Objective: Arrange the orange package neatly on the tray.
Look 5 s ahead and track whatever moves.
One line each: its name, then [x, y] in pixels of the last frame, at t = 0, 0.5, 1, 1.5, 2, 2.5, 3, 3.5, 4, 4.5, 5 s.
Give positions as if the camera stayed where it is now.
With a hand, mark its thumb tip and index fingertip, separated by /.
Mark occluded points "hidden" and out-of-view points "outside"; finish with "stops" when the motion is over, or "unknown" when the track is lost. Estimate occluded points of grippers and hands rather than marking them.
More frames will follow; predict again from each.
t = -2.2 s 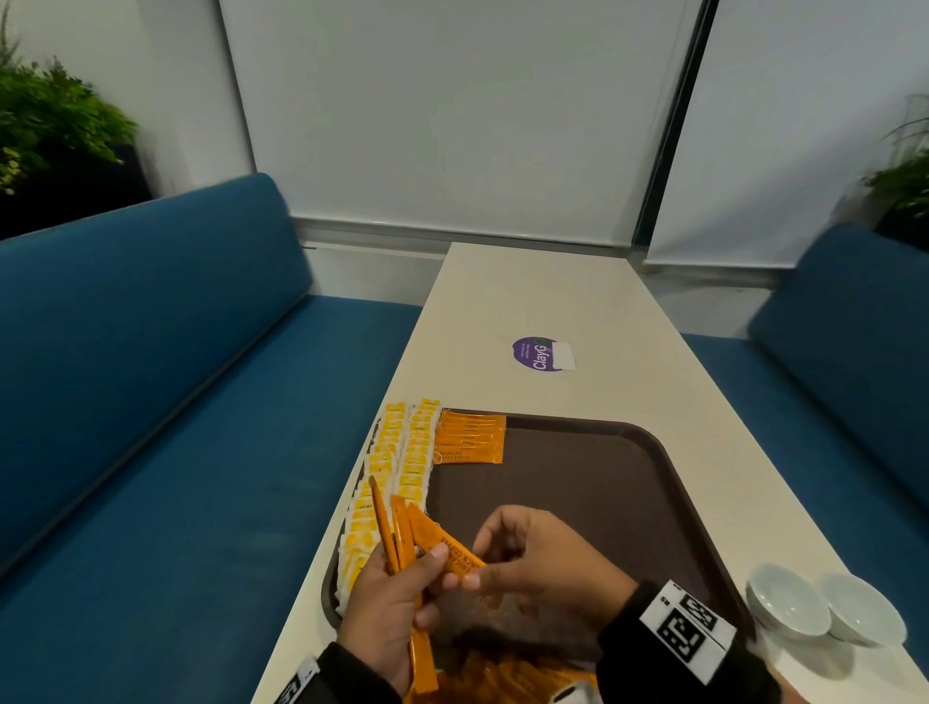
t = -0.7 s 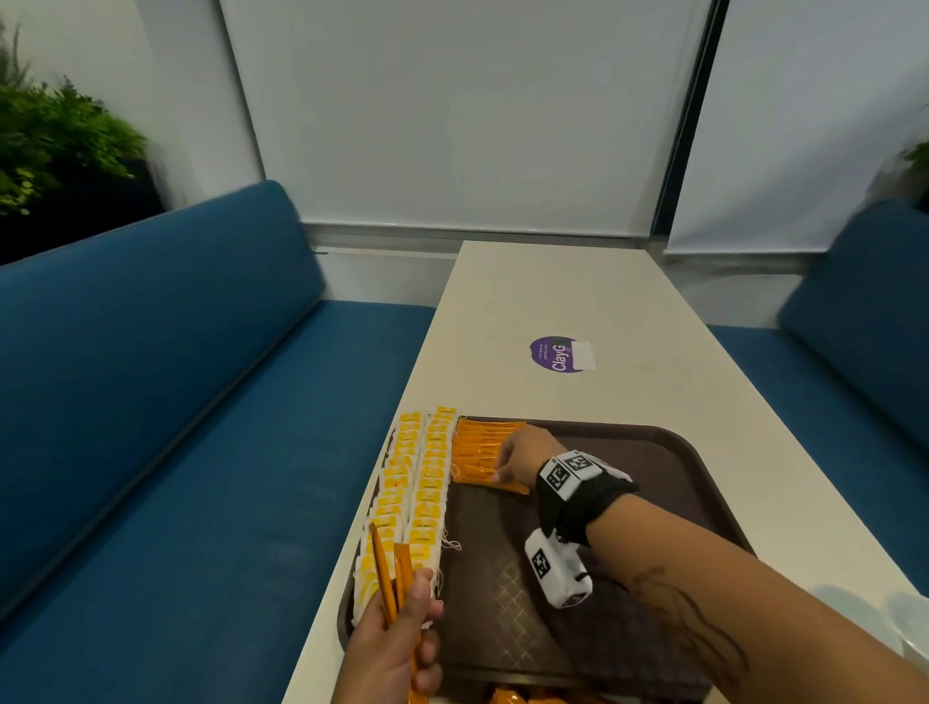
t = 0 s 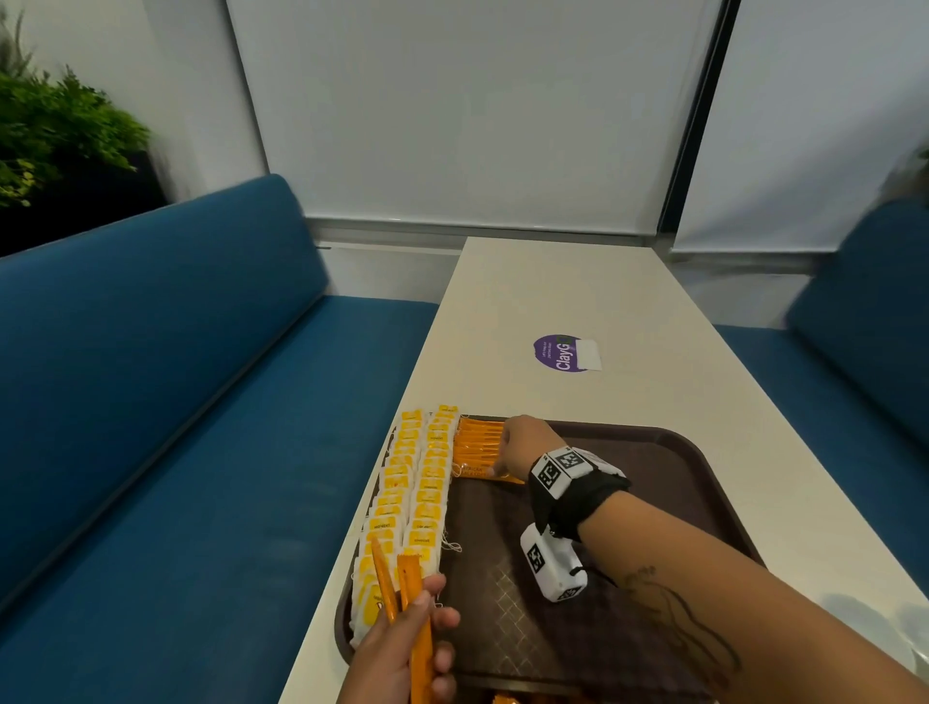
orange stick packet: [485, 473] [487, 492] [487, 492] [487, 492] [487, 492] hidden hidden hidden hidden hidden hidden
orange stick packet: hidden [425, 600] [485, 658] [485, 613] [498, 540] [490, 484] [486, 483] [485, 496] stops
orange stick packet: hidden hidden hidden hidden hidden hidden [420, 583] [433, 602] [491, 589] [485, 572] [520, 493]
small bunch of orange stick packets: [406, 602] [420, 621] [432, 623] [409, 583] [412, 588] [411, 596] [414, 624] outside [416, 634] [409, 620] [423, 672]
left hand: [428, 582]/[452, 582] [443, 573]/[461, 564] [479, 641]/[491, 610] [472, 604]/[454, 577] [449, 576]/[456, 584] [439, 584]/[451, 596] [428, 585]/[456, 605] [448, 595]/[465, 588] [468, 613]/[467, 594] [456, 597]/[454, 602] [427, 614]/[439, 567]
right hand: [484, 471]/[502, 450] [444, 569]/[450, 548] [509, 579]/[507, 571] [504, 586]/[502, 569] [494, 517]/[492, 532] [512, 470]/[511, 466] [513, 464]/[522, 462] [476, 478]/[485, 475] [510, 573]/[517, 553] [488, 587]/[501, 575] [522, 512]/[517, 508]

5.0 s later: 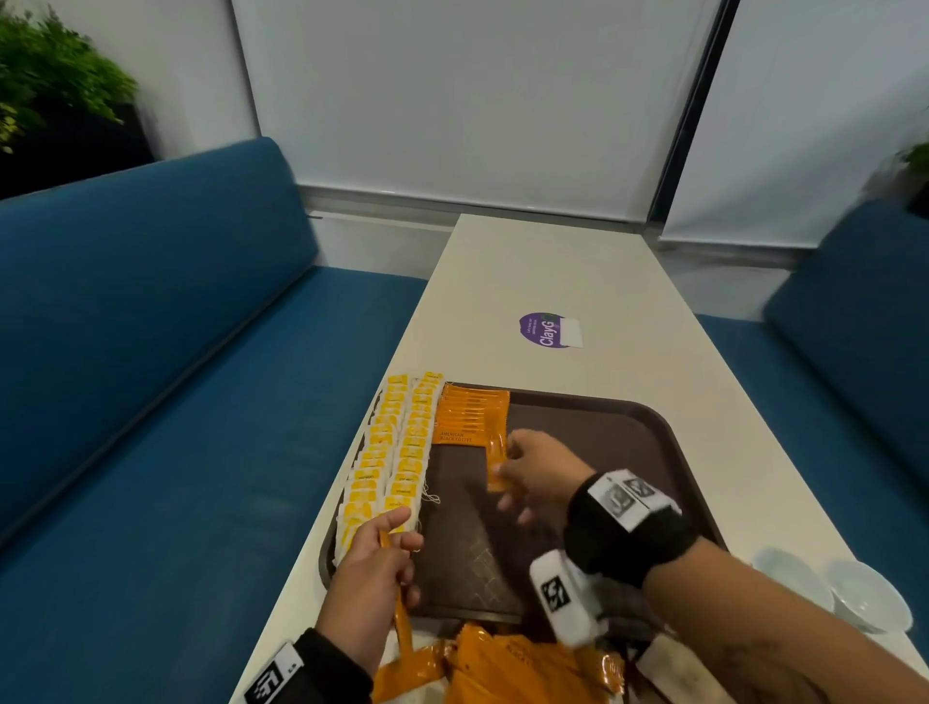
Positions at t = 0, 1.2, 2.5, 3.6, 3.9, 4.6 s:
orange stick packet: [496, 450] [466, 443] [467, 443] hidden hidden hidden
small bunch of orange stick packets: [399, 602] [384, 606] [482, 455] [468, 455] [470, 464] [470, 464]
large bunch of orange stick packets: [511, 668] [511, 668] [511, 668] [511, 668] [511, 668] outside
left hand: [405, 552]/[418, 512] [389, 525]/[414, 505] [413, 560]/[419, 536] [407, 559]/[416, 538] [407, 578]/[411, 554] outside/[441, 651]
right hand: [498, 469]/[493, 465] [480, 442]/[500, 429] [514, 452]/[514, 457] [498, 449]/[511, 434] [522, 488]/[532, 462] outside/[533, 683]

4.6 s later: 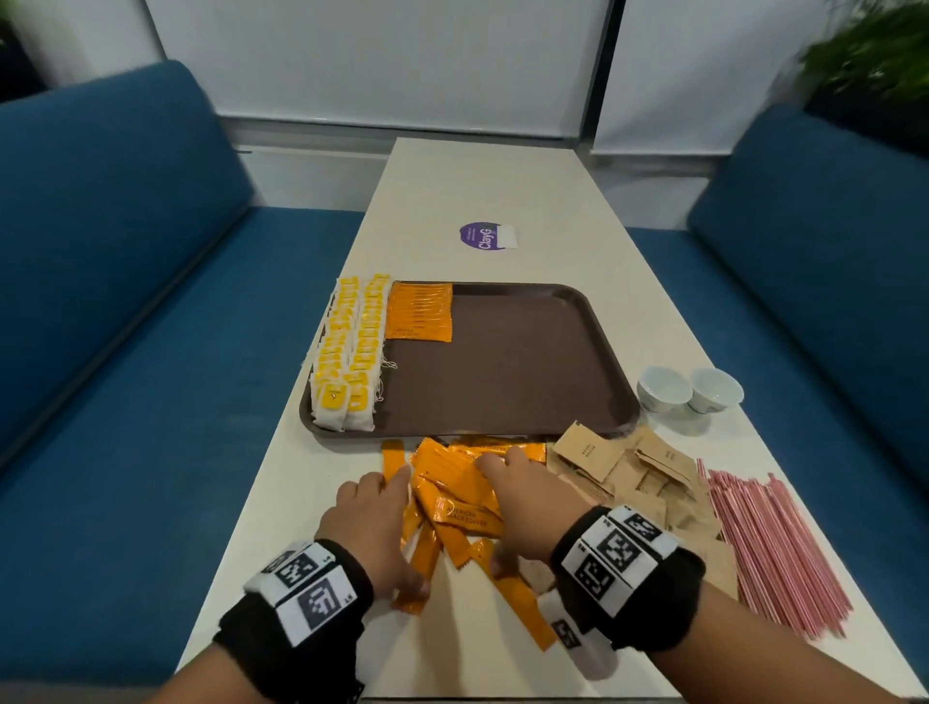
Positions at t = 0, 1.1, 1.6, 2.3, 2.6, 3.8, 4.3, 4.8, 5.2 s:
large bunch of orange stick packets: [453, 494] [433, 484] [432, 471] [418, 446] [427, 419] [400, 380] [343, 387] [351, 416] [354, 427]
orange stick packet: hidden hidden hidden hidden hidden [439, 365] [422, 314] [414, 326] [413, 328]
orange stick packet: hidden hidden hidden [434, 410] [461, 396] [395, 314] [439, 386] stops
left hand: [433, 579]/[406, 457] [454, 504]/[455, 513] [469, 481]/[474, 490] [442, 444]/[444, 461] [452, 428]/[462, 437] [435, 375]/[435, 368] [381, 382]/[373, 367] [378, 407]/[385, 399] [379, 418]/[385, 409]
right hand: [490, 569]/[476, 466] [442, 532]/[448, 480] [455, 508]/[437, 474] [481, 484]/[466, 429] [475, 413]/[466, 382] [444, 405]/[452, 381] [467, 335]/[468, 336] [447, 341]/[451, 337] [432, 339]/[458, 341]

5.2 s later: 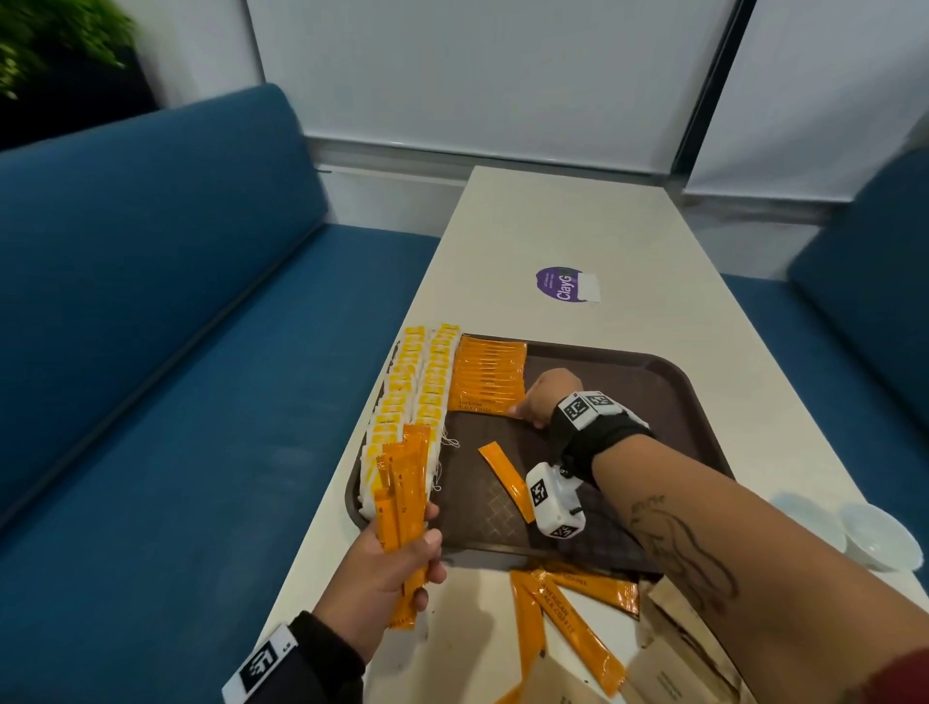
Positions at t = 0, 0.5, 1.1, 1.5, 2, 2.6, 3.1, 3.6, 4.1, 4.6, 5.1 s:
large bunch of orange stick packets: [404, 515] [414, 518] [386, 488] [392, 469] [425, 467] [412, 507] [405, 514] [419, 516] [403, 521] stops
orange stick packet: [507, 480] [511, 481] [468, 454] [479, 483] [499, 446] [488, 411] [483, 410] [488, 421] [474, 423] [477, 419] [467, 415]
left hand: [437, 528]/[445, 513] [448, 530]/[454, 514] [420, 484]/[429, 476] [436, 478]/[433, 463] [471, 488]/[470, 470] [452, 522]/[450, 510] [445, 529]/[443, 515] [459, 529]/[455, 517] [444, 535]/[440, 523] stops
right hand: [501, 410]/[528, 413] [503, 500]/[532, 487] [506, 438]/[490, 430] [538, 483]/[511, 468] [475, 474]/[477, 472] [520, 416]/[519, 408] [504, 417]/[518, 408] [514, 413]/[523, 398] [481, 428]/[485, 418] [481, 426]/[482, 409] [472, 418]/[475, 397]

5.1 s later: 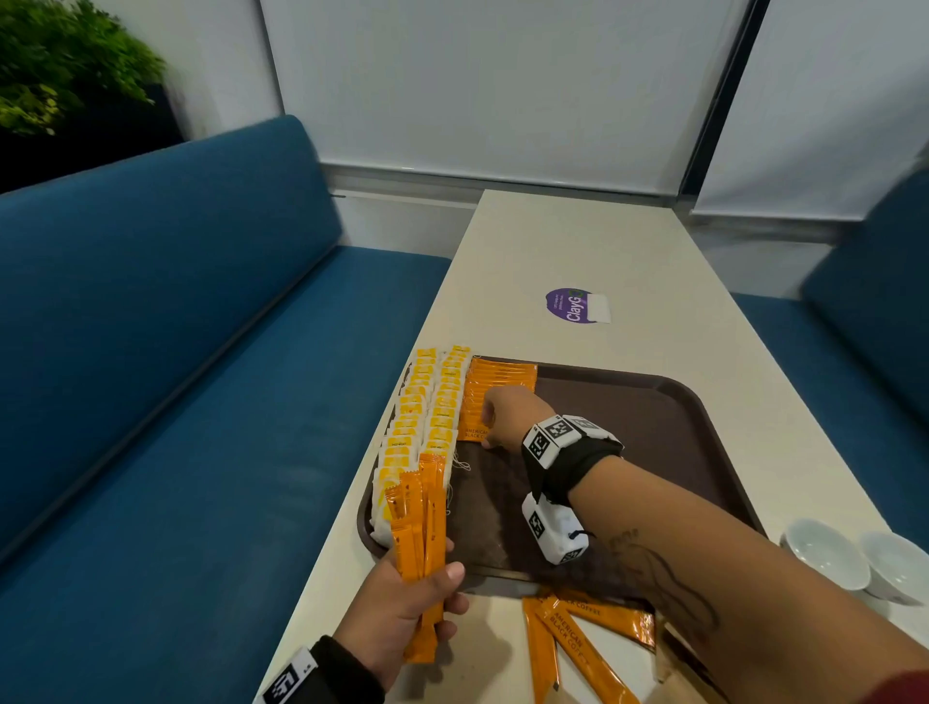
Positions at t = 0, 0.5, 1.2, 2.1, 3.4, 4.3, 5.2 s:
large bunch of orange stick packets: [420, 547] [421, 542] [433, 522] [429, 535] [430, 540] [413, 505] [415, 529]
orange stick packet: hidden hidden [511, 549] [504, 444] [487, 450] [487, 450] hidden
orange stick packet: hidden hidden hidden hidden [455, 496] [504, 499] [503, 441]
left hand: [460, 558]/[454, 548] [449, 538]/[458, 545] [467, 518]/[470, 523] [452, 522]/[458, 546] [459, 537]/[459, 551] [459, 511]/[458, 502] [440, 513]/[448, 522]
right hand: [483, 441]/[486, 419] [461, 403]/[475, 404] [532, 490]/[531, 455] [532, 452]/[535, 443] [449, 446]/[470, 454] [543, 527]/[529, 468] [527, 447]/[524, 442]

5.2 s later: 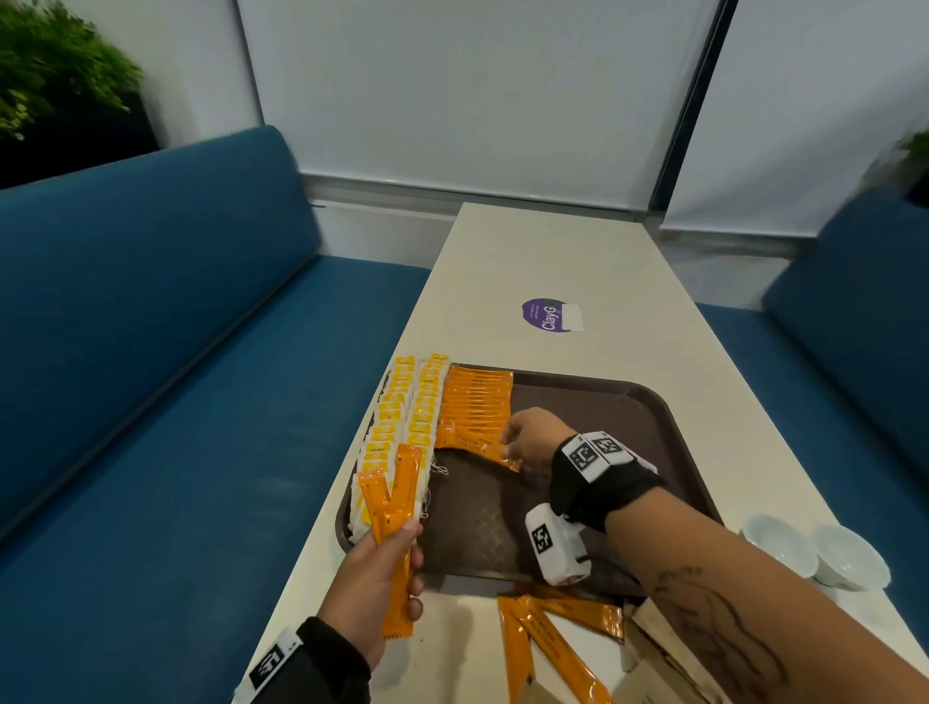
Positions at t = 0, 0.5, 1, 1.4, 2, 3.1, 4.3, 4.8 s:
large bunch of orange stick packets: [393, 531] [397, 534] [403, 538] [427, 548] [463, 544] [420, 499] [426, 537] [445, 548]
orange stick packet: hidden hidden hidden [447, 519] [493, 524] [471, 518] [474, 460] [466, 466]
left hand: [417, 515]/[426, 524] [416, 526]/[429, 530] [420, 531]/[439, 535] [450, 542]/[456, 544] [485, 568]/[484, 558] [459, 498]/[457, 506] [433, 515]/[455, 512] [460, 521]/[473, 522]
right hand: [503, 451]/[500, 447] [485, 449]/[496, 439] [480, 451]/[497, 430] [440, 466]/[458, 472] [524, 480]/[531, 482] [477, 522]/[481, 506] [490, 447]/[506, 438] [466, 463]/[490, 467]

